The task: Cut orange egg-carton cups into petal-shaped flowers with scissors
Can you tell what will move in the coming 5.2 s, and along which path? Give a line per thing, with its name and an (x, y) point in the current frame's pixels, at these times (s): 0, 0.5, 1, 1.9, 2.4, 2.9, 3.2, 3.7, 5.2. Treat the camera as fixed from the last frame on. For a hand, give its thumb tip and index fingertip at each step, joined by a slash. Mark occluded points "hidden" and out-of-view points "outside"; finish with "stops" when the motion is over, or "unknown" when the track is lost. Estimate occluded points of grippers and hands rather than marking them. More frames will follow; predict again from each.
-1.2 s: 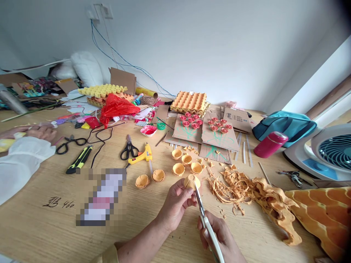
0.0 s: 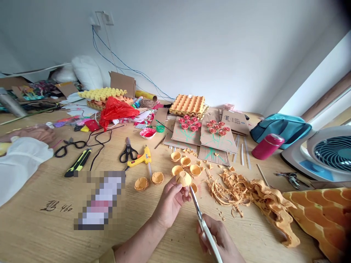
orange egg-carton cup: (184, 179) (187, 182) (188, 182) (189, 184) (189, 184) (187, 181) (184, 178) (187, 181) (189, 185)
left hand: (183, 183)/(183, 186) (181, 182)/(185, 187) (193, 188)/(189, 191) (195, 192)/(192, 193) (195, 191)/(192, 192) (191, 188)/(189, 189) (183, 184)/(182, 186) (189, 188)/(189, 188) (194, 193)/(190, 194)
right hand: (199, 231)/(201, 241) (199, 231)/(199, 238) (197, 228)/(197, 237) (199, 230)/(198, 238) (198, 227)/(201, 239) (196, 228)/(205, 241) (201, 227)/(200, 238) (199, 227)/(199, 237) (200, 231)/(196, 235)

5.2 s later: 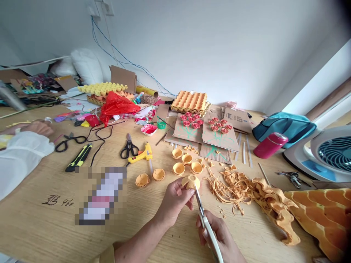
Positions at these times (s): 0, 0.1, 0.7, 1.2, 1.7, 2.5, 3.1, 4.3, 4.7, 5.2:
orange egg-carton cup: (191, 183) (190, 183) (191, 182) (191, 183) (190, 182) (181, 175) (189, 182) (193, 182) stops
left hand: (196, 191)/(192, 192) (196, 190)/(192, 191) (196, 191)/(193, 191) (196, 191)/(192, 191) (196, 189)/(192, 189) (187, 185)/(183, 182) (185, 184)/(186, 182) (196, 191)/(194, 190) stops

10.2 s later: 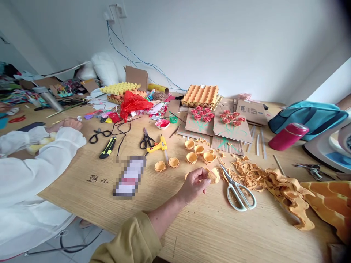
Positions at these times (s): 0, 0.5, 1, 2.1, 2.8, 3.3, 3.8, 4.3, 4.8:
white-handled scissors: (235, 188) (235, 188) (235, 188) (238, 188) (247, 203) (254, 181) (250, 178) (250, 178) (265, 176)
orange egg-carton cup: (213, 175) (213, 176) (205, 177) (179, 173) stops
left hand: (213, 180)/(210, 182) (213, 180)/(208, 182) (203, 184)/(202, 185) (181, 176)/(186, 174) (183, 174)/(187, 175) (184, 174)/(187, 174) (178, 170)/(182, 170) (183, 174)/(187, 175) (190, 183)/(192, 181)

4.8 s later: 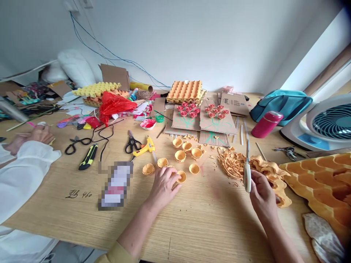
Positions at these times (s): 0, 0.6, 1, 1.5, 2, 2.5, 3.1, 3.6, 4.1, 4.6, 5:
white-handled scissors: (247, 165) (232, 186) (227, 186) (236, 181) (217, 199) (209, 201) (209, 202) (209, 201) (208, 201) (207, 202) (207, 205)
orange egg-carton cup: (181, 177) (206, 193) (208, 196) (214, 186) (194, 167) (195, 168) (198, 171) (198, 171) (197, 172) (196, 173) (190, 167)
left hand: (180, 183)/(181, 180) (200, 192)/(199, 193) (202, 194)/(203, 195) (210, 189)/(208, 190) (191, 173)/(190, 173) (194, 175)/(194, 176) (198, 180)/(197, 180) (198, 179)/(198, 180) (203, 180)/(201, 179) (205, 182)/(201, 182) (191, 173)/(191, 175)
right hand: (247, 178)/(246, 171) (220, 193)/(220, 185) (216, 197)/(216, 190) (223, 184)/(224, 180) (213, 208)/(212, 210) (206, 211)/(211, 218) (205, 209)/(207, 217) (207, 207)/(209, 218) (205, 207)/(210, 219) (205, 208)/(212, 221) (204, 211)/(209, 220)

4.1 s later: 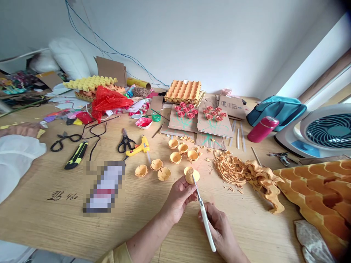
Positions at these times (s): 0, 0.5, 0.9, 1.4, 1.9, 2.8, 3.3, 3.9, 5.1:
orange egg-carton cup: (192, 176) (191, 177) (186, 171) (187, 174) (190, 177) (191, 178) (192, 178) (192, 177) (186, 176)
left hand: (199, 186)/(196, 184) (200, 187)/(196, 187) (186, 177)/(186, 179) (183, 177)/(183, 179) (191, 183)/(191, 185) (196, 185)/(193, 187) (196, 186)/(194, 188) (196, 185)/(193, 187) (182, 180)/(184, 179)
right hand: (199, 213)/(203, 225) (198, 214)/(205, 227) (198, 217)/(202, 227) (199, 218)/(202, 227) (199, 217)/(202, 225) (199, 218)/(199, 224) (200, 219)/(199, 224) (200, 218)/(202, 227) (203, 223)/(201, 229)

